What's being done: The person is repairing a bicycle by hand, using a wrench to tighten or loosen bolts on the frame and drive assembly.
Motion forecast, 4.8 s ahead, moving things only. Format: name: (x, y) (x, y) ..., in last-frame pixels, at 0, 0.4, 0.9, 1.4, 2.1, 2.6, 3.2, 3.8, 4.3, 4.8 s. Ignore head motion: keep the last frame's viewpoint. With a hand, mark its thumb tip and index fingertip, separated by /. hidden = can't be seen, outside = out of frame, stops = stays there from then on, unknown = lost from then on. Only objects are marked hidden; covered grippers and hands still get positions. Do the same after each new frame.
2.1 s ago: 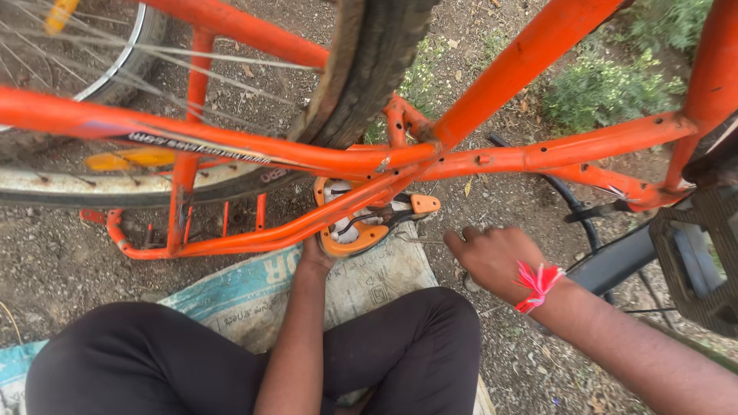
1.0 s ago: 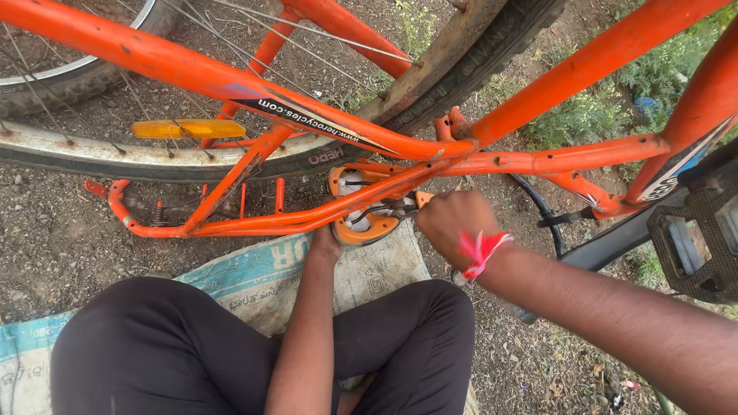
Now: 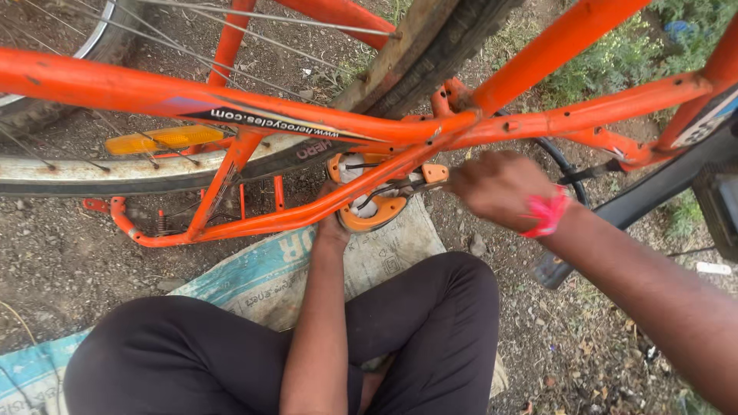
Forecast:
metal wrench: (429, 187) (449, 182) (432, 199) (426, 201) (425, 199) (424, 199) (421, 231) (452, 203) (407, 189) (405, 189)
left hand: (335, 187)/(340, 187) (337, 189)/(338, 190) (336, 190)/(342, 186) (330, 197)/(339, 203) (333, 192)/(342, 198) (328, 199)/(341, 197) (329, 194)/(340, 197) (332, 188)/(342, 192) (334, 187)/(343, 186) (388, 212)/(405, 210)
right hand: (470, 185)/(465, 180) (467, 180)/(491, 174) (442, 199)/(458, 195) (434, 207)/(444, 203) (426, 202)/(446, 206) (425, 201)/(445, 202) (422, 233)/(445, 225) (475, 212)/(477, 203) (448, 190)/(443, 181) (448, 191)/(449, 188)

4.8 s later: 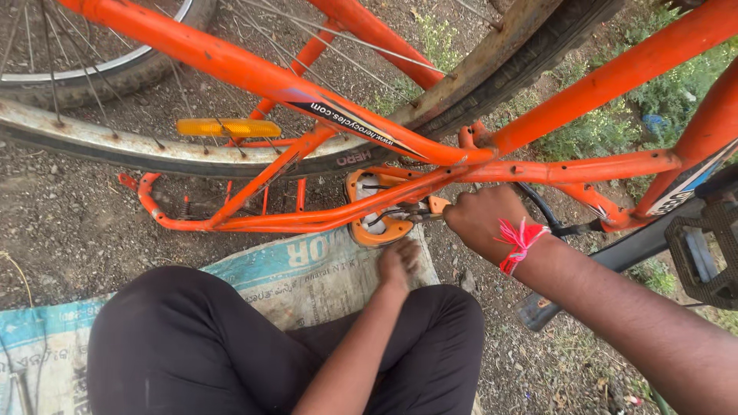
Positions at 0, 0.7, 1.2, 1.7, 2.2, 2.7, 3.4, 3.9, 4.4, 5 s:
metal wrench: (429, 214) (429, 221) (433, 222) (456, 225) hidden hidden hidden hidden hidden hidden
left hand: (394, 238)/(410, 239) (415, 223)/(432, 222) (417, 221)/(437, 233) (450, 197)/(436, 182) (450, 200)/(427, 188) (534, 245)/(531, 208) (596, 214)/(572, 181) (599, 220)/(585, 178) (578, 230)/(552, 213) (561, 235)/(540, 234)
right hand: (469, 222)/(469, 220) (470, 216)/(470, 190) (459, 189)/(459, 188) (488, 190)/(478, 220) (498, 200)/(484, 225) (500, 209)/(474, 226) (564, 218)/(559, 195) (559, 203)/(555, 186) (432, 183)/(422, 178) (443, 213)/(435, 219)

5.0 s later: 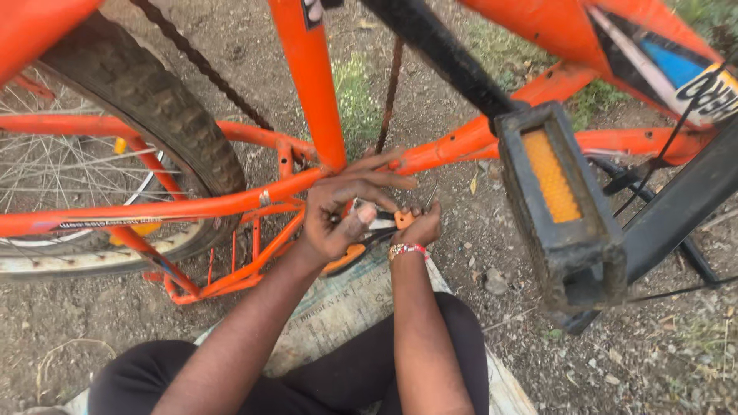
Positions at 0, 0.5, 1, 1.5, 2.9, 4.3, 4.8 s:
left hand: (374, 207)/(392, 208) (389, 195)/(409, 198) (448, 227)/(412, 239) (462, 245)/(460, 231) (486, 215)/(466, 217) (481, 242)/(462, 245) (472, 248)/(452, 247)
right hand: (438, 196)/(429, 207) (430, 198)/(422, 205) (418, 209)/(403, 207) (426, 214)/(422, 213) (438, 207)/(431, 216) (416, 227)/(410, 233) (415, 220)/(410, 223)

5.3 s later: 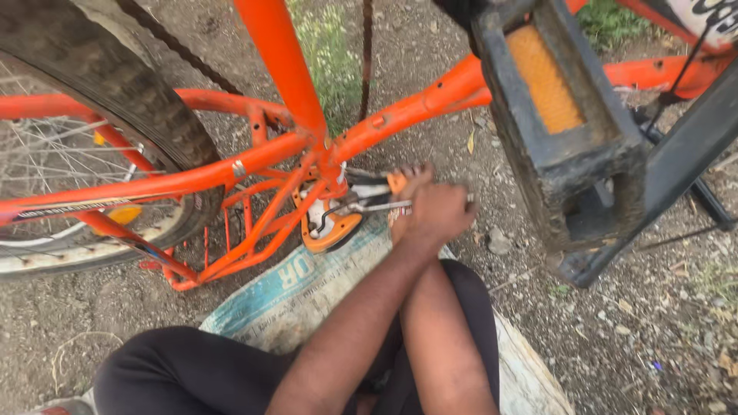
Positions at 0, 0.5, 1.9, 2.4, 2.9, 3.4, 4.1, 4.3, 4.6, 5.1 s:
metal wrench: (392, 205) (393, 199) hidden (353, 310) (273, 297) (268, 305) (260, 319) (257, 323) (267, 328) (284, 337)
left hand: (477, 202)/(459, 206) (473, 206)/(460, 202) (477, 168)/(466, 172) (363, 308)/(362, 299) (259, 307)/(272, 297) (269, 309)/(274, 300) (269, 305)/(274, 297) (272, 300)/(276, 292) (267, 287)/(279, 267) (281, 265)/(288, 247)
right hand: (418, 196)/(413, 196) (418, 193)/(415, 191) (432, 177)/(424, 174) (460, 173)/(449, 175) (286, 282)/(281, 257) (293, 320)/(308, 316) (302, 319)/(300, 291) (303, 326)/(310, 314) (295, 303)/(288, 295) (309, 264)/(307, 246)

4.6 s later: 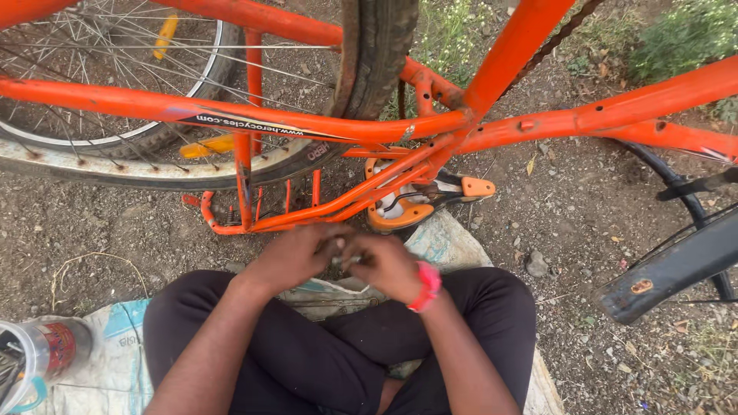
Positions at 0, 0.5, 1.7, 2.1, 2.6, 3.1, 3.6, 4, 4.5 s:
metal wrench: (327, 287) (343, 299) stops
left hand: (338, 246)/(350, 229) (371, 230)/(379, 213) (367, 228)/(369, 210) (364, 227)/(367, 206) (363, 227)/(368, 207) (363, 226)/(370, 204) (362, 225)/(369, 205) stops
right hand: (353, 269)/(346, 259) (390, 235)/(390, 217) (395, 234)/(399, 198) (408, 233)/(396, 205) (392, 230)/(385, 211) (400, 218)/(383, 217) (404, 222)/(390, 204) (412, 205)/(383, 205) (392, 225)/(381, 210)

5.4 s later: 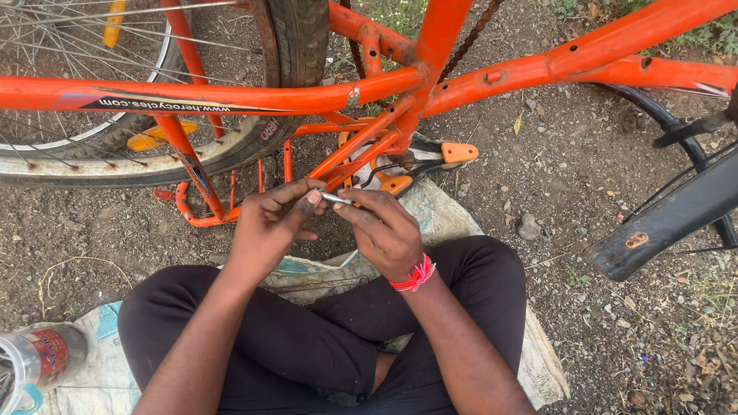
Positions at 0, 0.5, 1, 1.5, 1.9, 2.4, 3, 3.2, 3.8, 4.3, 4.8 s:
small silver bolt: (334, 198) (332, 197) (317, 201) (325, 201) (322, 199) (326, 203) (322, 200) (326, 200) (328, 202) (331, 204) (324, 200)
left hand: (316, 198)/(323, 182) (312, 201)/(315, 184) (305, 198)/(314, 192) (313, 202)/(316, 194) (309, 199)/(314, 191) (310, 202)/(312, 192) (307, 196)/(308, 187) (305, 197)/(308, 187) (307, 199)/(308, 186) (310, 202)/(310, 186) (306, 197)/(313, 192)
right hand: (352, 214)/(339, 204) (338, 211)/(336, 192) (335, 227)/(329, 206) (339, 217)/(338, 200) (335, 210)/(335, 204) (338, 218)/(341, 205) (339, 207)/(330, 208) (340, 218)/(334, 195) (350, 196)/(332, 195) (351, 200)/(336, 197) (344, 215)/(339, 206)

